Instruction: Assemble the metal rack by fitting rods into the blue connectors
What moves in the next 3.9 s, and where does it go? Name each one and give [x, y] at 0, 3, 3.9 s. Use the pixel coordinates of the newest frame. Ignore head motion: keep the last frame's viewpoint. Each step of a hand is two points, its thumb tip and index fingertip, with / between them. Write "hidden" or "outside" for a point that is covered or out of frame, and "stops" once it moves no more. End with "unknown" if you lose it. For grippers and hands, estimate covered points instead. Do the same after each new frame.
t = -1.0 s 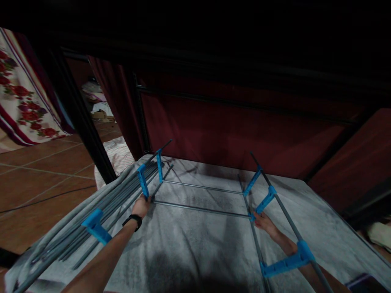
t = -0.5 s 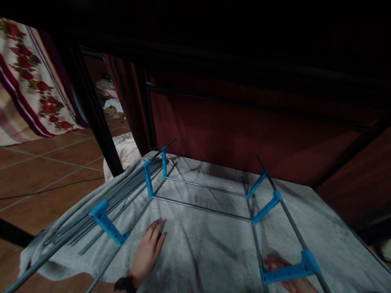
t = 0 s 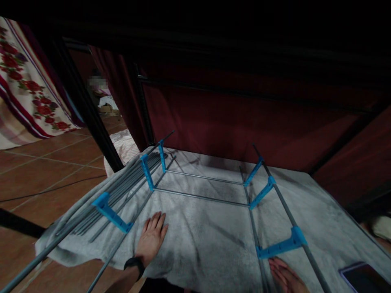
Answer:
left hand: [166, 228]/[165, 216] [152, 237]/[151, 223] [152, 236]/[150, 222]

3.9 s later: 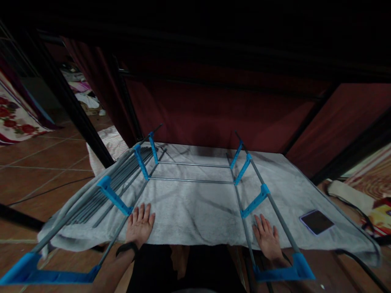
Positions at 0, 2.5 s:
left hand: [152, 216]/[148, 206] [176, 181]/[177, 177]
right hand: [256, 229]/[256, 218] [235, 182]/[236, 180]

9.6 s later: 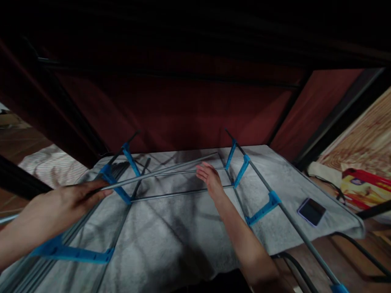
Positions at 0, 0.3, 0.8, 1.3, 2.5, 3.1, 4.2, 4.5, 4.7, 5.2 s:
gray metal rod: [137, 178] [155, 170] [169, 153] [172, 152] [175, 147] [177, 147] [180, 148] stops
left hand: [102, 194]/[107, 186] [144, 175]/[145, 171] [164, 155]/[164, 156] [165, 155]/[163, 156] [167, 146]/[168, 146] [168, 148]/[168, 147] [132, 140]/[132, 143] [135, 147]/[134, 151] stops
right hand: [204, 167]/[204, 164] [212, 155]/[212, 154] [215, 145]/[214, 145] [215, 147]/[214, 145] [231, 150]/[232, 147] [231, 151]/[233, 147] [181, 151]/[177, 147] stops

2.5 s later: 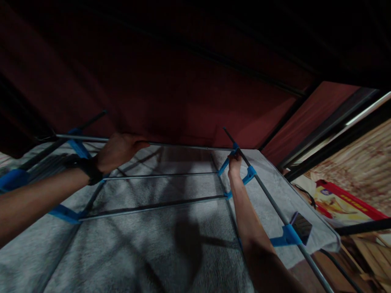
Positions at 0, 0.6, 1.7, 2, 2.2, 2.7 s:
gray metal rod: [160, 144] [162, 145] [167, 147] stops
left hand: [148, 144]/[149, 143] [149, 145]/[149, 143] [87, 126]/[89, 131] [92, 138]/[91, 143] [92, 142]/[89, 143] [94, 143]/[92, 144]
right hand: [230, 156]/[231, 152] [230, 157]/[232, 153] [168, 151]/[162, 145] [169, 152]/[162, 145] [168, 152]/[163, 146] [165, 152]/[163, 148]

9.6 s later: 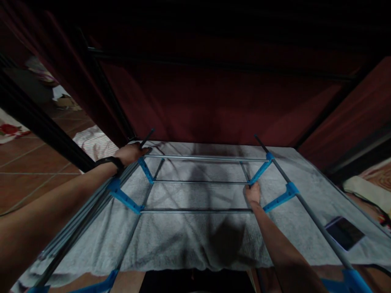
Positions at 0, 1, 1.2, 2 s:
left hand: [150, 152]/[142, 153] [150, 152]/[150, 153] [154, 154]/[152, 154] [146, 157]/[147, 160]

